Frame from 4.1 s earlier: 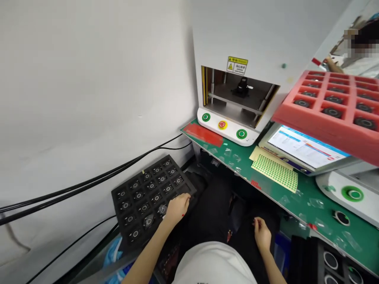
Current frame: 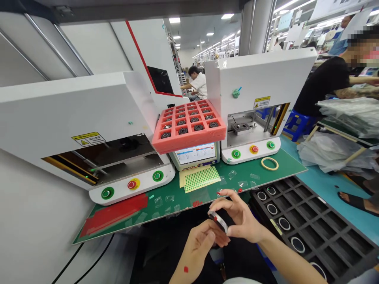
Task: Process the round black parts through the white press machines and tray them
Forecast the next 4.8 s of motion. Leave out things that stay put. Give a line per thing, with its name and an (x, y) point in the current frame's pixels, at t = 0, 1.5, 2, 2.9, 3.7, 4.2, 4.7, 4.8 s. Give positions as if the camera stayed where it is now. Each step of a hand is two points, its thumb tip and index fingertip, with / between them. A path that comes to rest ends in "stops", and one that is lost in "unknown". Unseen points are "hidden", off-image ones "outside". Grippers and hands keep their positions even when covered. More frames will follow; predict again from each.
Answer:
round black part with silver rim: (219, 221) (213, 233) (208, 231) (197, 215) (187, 188) stops
left hand: (215, 232)/(226, 235) (212, 237)/(212, 232) (207, 234)/(204, 236) (196, 215)/(194, 217) (188, 187)/(185, 186) outside outside outside
right hand: (229, 239)/(221, 196) (226, 233)/(228, 219) (220, 237)/(214, 226) (219, 226)/(216, 225) (226, 224)/(225, 228) (228, 226)/(229, 226) (224, 227)/(226, 226) (222, 227)/(225, 228)

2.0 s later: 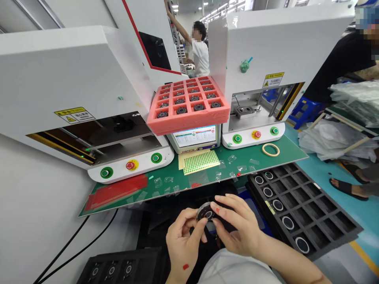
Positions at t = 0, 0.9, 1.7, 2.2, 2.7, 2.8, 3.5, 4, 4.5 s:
round black part with silver rim: (206, 213) (195, 197) (186, 171) stops
round black part with silver rim: hidden hidden hidden (122, 273) (123, 272) (120, 274) (179, 226) (197, 219) (204, 218)
left hand: (206, 215)/(203, 217) (194, 197)/(192, 198) (186, 170)/(184, 168) (160, 252)/(160, 253) (129, 263)/(124, 267) (124, 264)/(121, 268) (191, 224)/(191, 209) (201, 229)/(191, 210) (213, 233)/(206, 212)
right hand: (219, 219)/(213, 210) (216, 207)/(214, 205) (222, 203)/(221, 207) (224, 205)/(225, 205) (221, 206)/(222, 206) (219, 206)/(221, 207) (195, 225)/(197, 201) (207, 213)/(209, 205) (210, 227)/(214, 231)

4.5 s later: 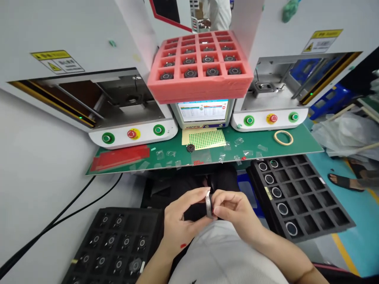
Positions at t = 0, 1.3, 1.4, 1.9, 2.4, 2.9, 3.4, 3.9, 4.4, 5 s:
round black part with silver rim: (209, 204) (196, 195) (197, 195) (197, 207) (199, 208) (209, 215) (197, 226) (201, 226) (202, 211) (235, 177)
left hand: (213, 213)/(208, 194) (200, 208)/(200, 183) (195, 197)/(203, 184) (197, 199)/(206, 203) (204, 208)/(213, 201) (212, 214)/(222, 197) (194, 205)/(209, 226) (198, 205)/(210, 224) (197, 191)/(213, 206) (194, 147)/(193, 144)
right hand: (213, 211)/(216, 214) (217, 194)/(217, 194) (225, 190)/(225, 192) (211, 205)/(212, 198) (204, 207)/(198, 195) (210, 210)/(208, 204) (203, 242)/(212, 201) (203, 251)/(214, 208) (201, 231)/(214, 199) (233, 181)/(240, 172)

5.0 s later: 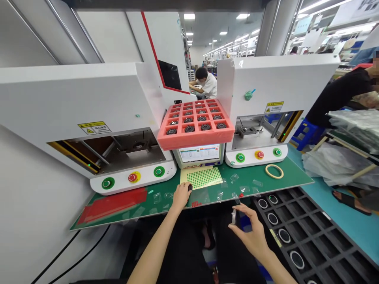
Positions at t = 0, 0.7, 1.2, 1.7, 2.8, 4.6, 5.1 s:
round black part with silver rim: (234, 217) (210, 181) (208, 180) (208, 180) (210, 181) (253, 130) (246, 129)
round black part with silver rim: (139, 146) (139, 146) (137, 145) hidden (175, 196) stops
left hand: (193, 188)/(191, 185) (194, 182)/(191, 182) (137, 146)/(136, 144) (140, 140)/(138, 137) (197, 187)/(198, 183) unknown
right hand: (233, 223)/(238, 211) (206, 183)/(208, 178) (216, 196)/(211, 191) (229, 200)/(223, 198) (212, 185)/(208, 177) (250, 133)/(251, 128) (243, 126)/(244, 124)

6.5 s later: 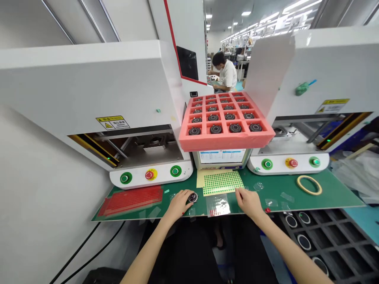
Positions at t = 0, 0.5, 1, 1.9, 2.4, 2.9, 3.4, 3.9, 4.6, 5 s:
round black part with silver rim: (192, 198) (210, 199) outside outside outside outside (240, 248) (234, 255) (241, 265) (242, 273)
left hand: (193, 202)/(195, 195) (210, 206)/(214, 196) outside outside outside outside (238, 253)/(237, 237) (236, 257)/(235, 243) (239, 257)/(240, 253) (239, 262)/(241, 252)
right hand: (236, 189)/(238, 198) (253, 223)/(254, 236) outside outside outside outside outside (257, 258)/(263, 259) (264, 212)/(261, 214) (262, 216)/(261, 223)

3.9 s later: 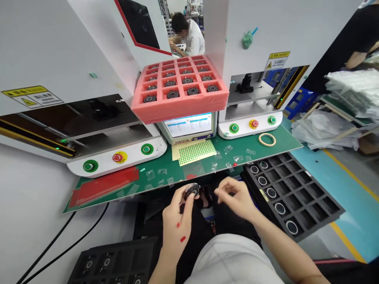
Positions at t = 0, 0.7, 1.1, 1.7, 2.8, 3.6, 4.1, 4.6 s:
round black part with silver rim: (191, 192) (195, 196) (194, 199) (199, 200) (275, 175) (263, 181) stops
left hand: (194, 193)/(195, 186) (195, 192)/(199, 191) (195, 195)/(200, 191) (197, 198)/(207, 192) (218, 199)/(218, 195) (192, 199)/(198, 189) (167, 200)/(168, 189) (171, 206)/(174, 194)
right hand: (212, 191)/(219, 192) (231, 167)/(229, 170) (225, 168)/(226, 173) (207, 203)/(207, 208) (271, 173)/(274, 174) (249, 177)/(249, 174) (186, 231)/(176, 233) (193, 233)/(185, 237)

